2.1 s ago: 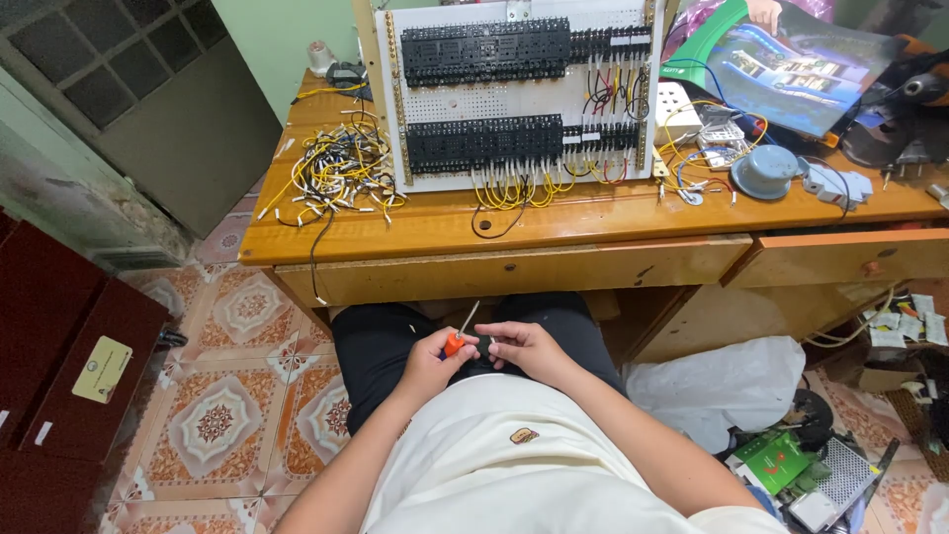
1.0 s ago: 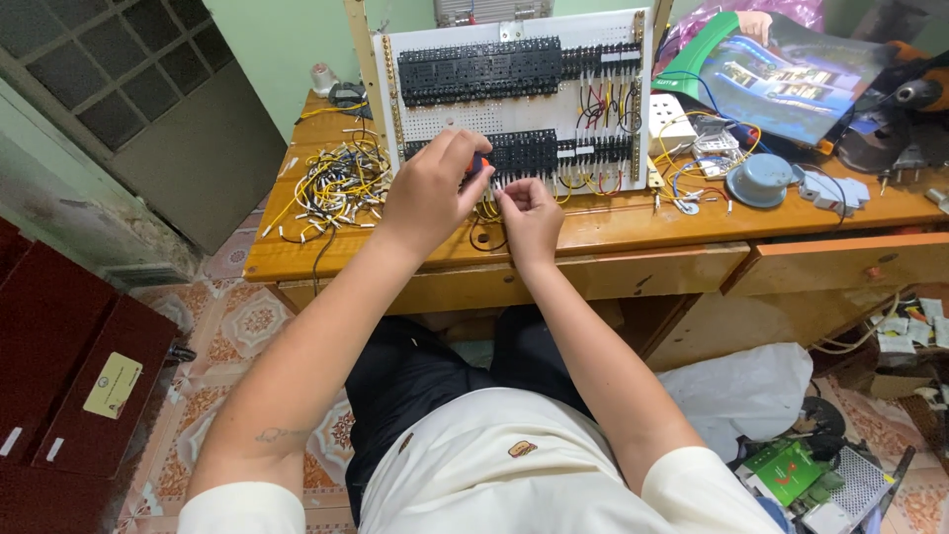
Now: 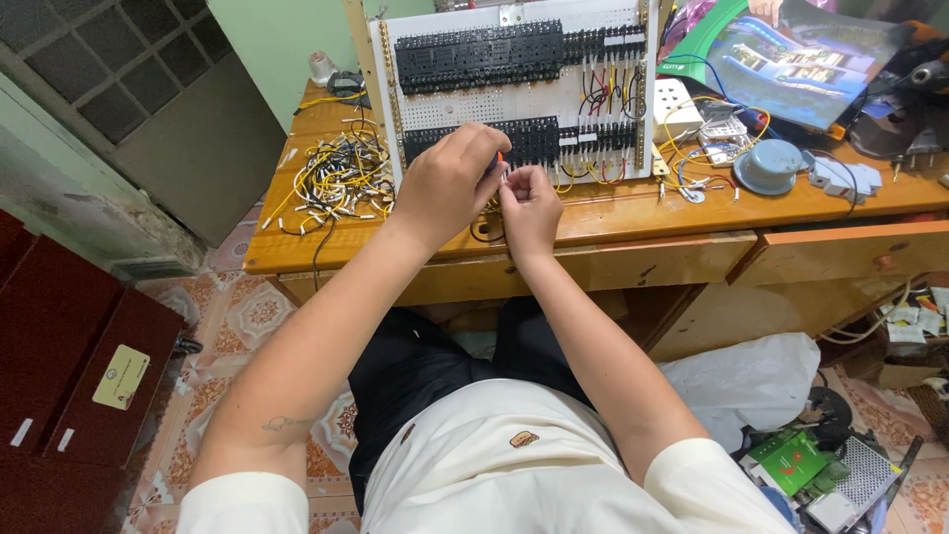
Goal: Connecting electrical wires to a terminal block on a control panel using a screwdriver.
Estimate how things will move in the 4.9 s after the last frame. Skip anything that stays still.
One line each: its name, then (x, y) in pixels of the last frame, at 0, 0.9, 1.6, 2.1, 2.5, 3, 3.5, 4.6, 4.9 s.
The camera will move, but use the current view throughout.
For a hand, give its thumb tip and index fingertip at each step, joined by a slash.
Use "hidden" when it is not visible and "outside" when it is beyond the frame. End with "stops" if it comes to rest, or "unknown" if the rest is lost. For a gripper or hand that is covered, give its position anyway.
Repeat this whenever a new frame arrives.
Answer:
short jumper wire with white ends: (504, 181) (509, 180) hidden hidden hidden hidden hidden (478, 190) (477, 192)
left hand: (497, 164)/(502, 149) (500, 172)/(541, 112) (525, 170)/(561, 109) (528, 160)/(532, 80) (512, 159)/(535, 82) (513, 160)/(559, 102) (518, 173)/(559, 136) (464, 135)/(489, 122) (456, 150)/(471, 134)
right hand: (506, 186)/(509, 184) (500, 175)/(508, 170) (502, 170)/(505, 175) (502, 173)/(507, 179) (500, 173)/(505, 184) (500, 178)/(505, 183) (503, 181)/(510, 186) (464, 194)/(478, 183) (473, 193)/(477, 190)

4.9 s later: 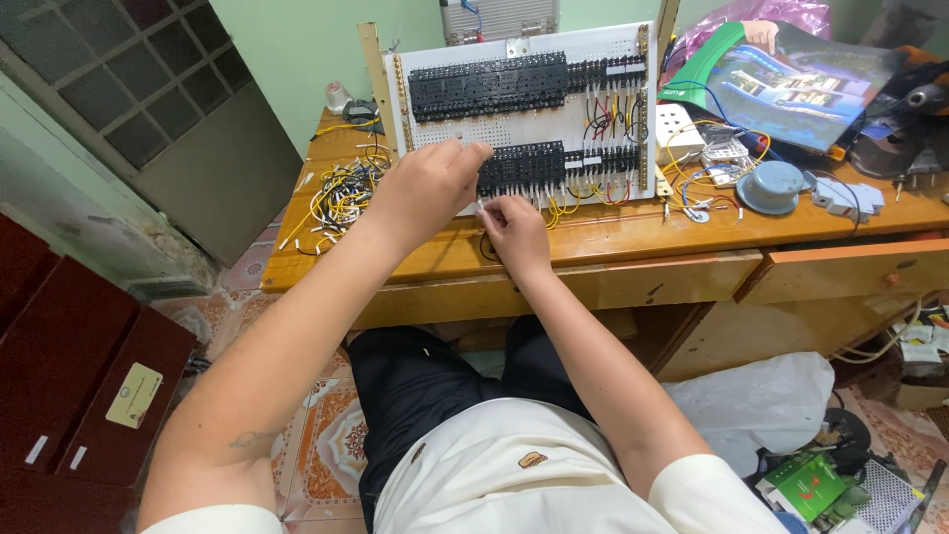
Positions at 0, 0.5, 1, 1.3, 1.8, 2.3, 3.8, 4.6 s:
left hand: (466, 173)/(479, 158) (473, 175)/(486, 162) (481, 205)/(512, 179) (491, 193)/(501, 156) (493, 201)/(512, 141) (491, 197)/(504, 139) (492, 179)/(484, 142) (485, 172)/(478, 144)

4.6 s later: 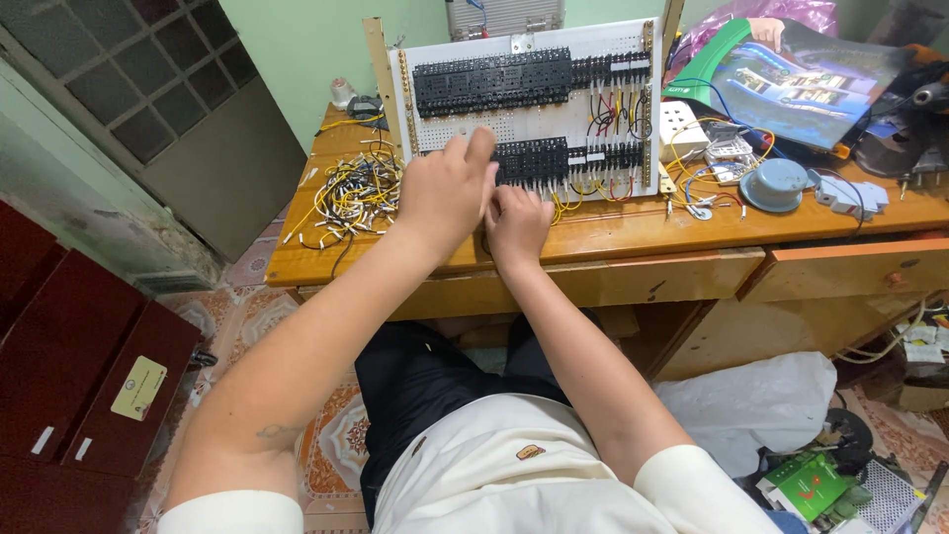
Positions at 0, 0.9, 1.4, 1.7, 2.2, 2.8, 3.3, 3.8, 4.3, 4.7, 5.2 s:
orange and blue screwdriver: hidden hidden (477, 186) (406, 231) (377, 364) (384, 364) (387, 362) (393, 364) (394, 364) (426, 258) (483, 180)
short jumper wire with white ends: hidden hidden hidden hidden hidden hidden (484, 222) (483, 215) (484, 215) (503, 204) (505, 200)
left hand: (492, 167)/(485, 139) (486, 184)/(513, 153) (488, 188)/(496, 169) (393, 242)/(367, 238) (389, 384)/(383, 363) (388, 385)/(391, 366) (391, 383)/(394, 365) (397, 386)/(398, 366) (396, 385)/(398, 365) (420, 284)/(405, 253) (486, 185)/(491, 167)
right hand: (492, 204)/(493, 204) (492, 203)/(493, 204) (491, 204)/(495, 208) (487, 206)/(501, 197) (417, 220)/(408, 216) (423, 213)/(416, 212) (489, 229)/(490, 220) (487, 223)/(489, 218) (487, 222)/(487, 215) (506, 210)/(509, 198) (505, 206)/(515, 198)

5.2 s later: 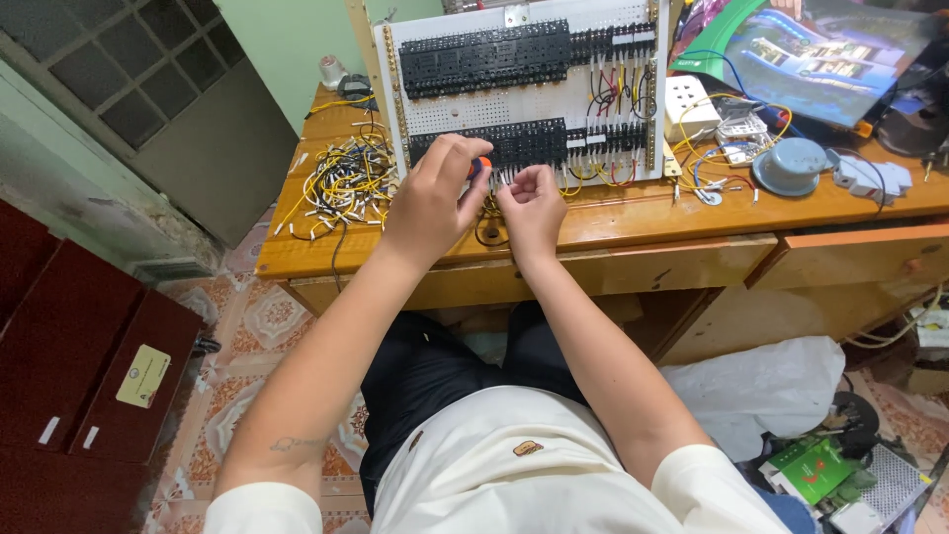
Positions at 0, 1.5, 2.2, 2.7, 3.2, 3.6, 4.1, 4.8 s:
orange and blue screwdriver: (480, 165) (495, 167) (496, 149) (497, 149) (497, 148) (500, 151) stops
left hand: (483, 171)/(489, 151) (508, 170)/(506, 128) (517, 152)/(501, 85) (518, 149)/(508, 119) (514, 156)/(508, 77) (507, 150)/(507, 94) (527, 157)/(512, 96) (512, 173)/(525, 100)
right hand: (505, 190)/(516, 182) (505, 171)/(526, 172) (501, 183)/(525, 176) (498, 178)/(522, 175) (499, 178)/(523, 176) (497, 177)/(522, 176) (505, 171)/(521, 173) (511, 168)/(519, 176)

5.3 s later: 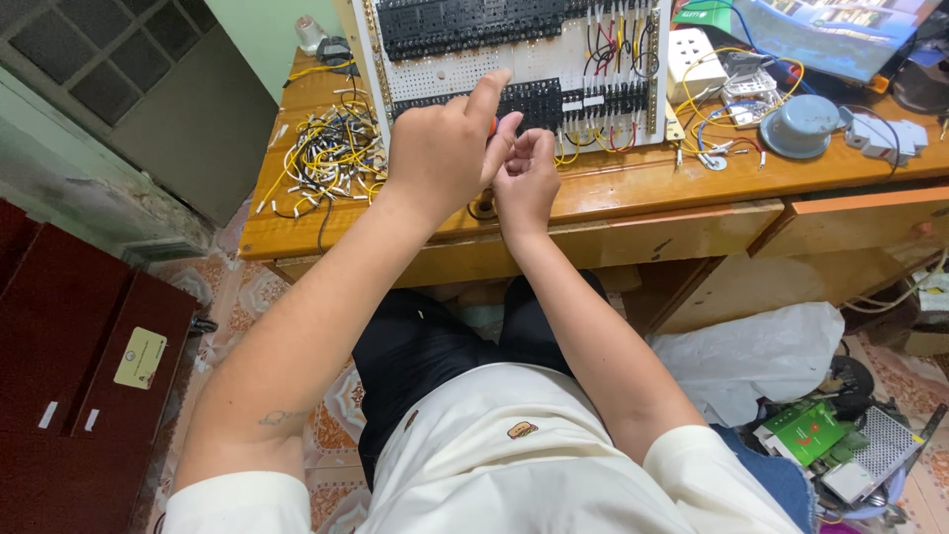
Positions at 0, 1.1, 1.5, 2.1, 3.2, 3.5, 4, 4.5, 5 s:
orange and blue screwdriver: (494, 126) hidden hidden (483, 121) hidden hidden hidden hidden (431, 142)
left hand: (516, 119)/(500, 76) (504, 115)/(508, 68) (500, 110)/(478, 108) (490, 121)/(494, 70) (488, 136)/(512, 60) (493, 121)/(519, 68) (500, 146)/(545, 85) (492, 144)/(524, 102) (432, 143)/(435, 95)
right hand: (495, 145)/(517, 151) (491, 144)/(516, 154) (490, 149)/(515, 151) (489, 129)/(504, 128) (491, 142)/(507, 131) (494, 150)/(509, 126) (494, 161)/(505, 130) (497, 144)/(496, 143) (468, 164)/(469, 153)

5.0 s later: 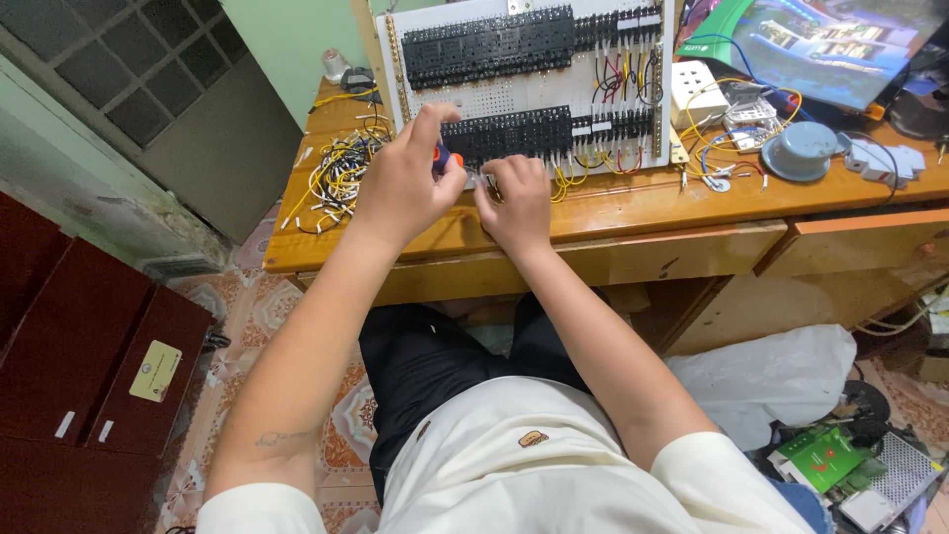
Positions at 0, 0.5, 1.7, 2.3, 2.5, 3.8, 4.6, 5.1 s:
orange and blue screwdriver: (451, 160) (468, 166) (491, 168) (464, 157) (465, 160) (464, 156) stops
left hand: (451, 161)/(456, 118) (462, 179)/(486, 138) (511, 166)/(492, 121) (486, 153)/(466, 109) (489, 159)/(467, 102) (486, 152)/(462, 113) (488, 147)/(464, 131) (473, 159)/(460, 113)
right hand: (482, 183)/(483, 173) (479, 190)/(484, 189) (489, 178)/(491, 187) (484, 174)/(487, 187) (488, 173)/(491, 185) (482, 172)/(490, 193) stops

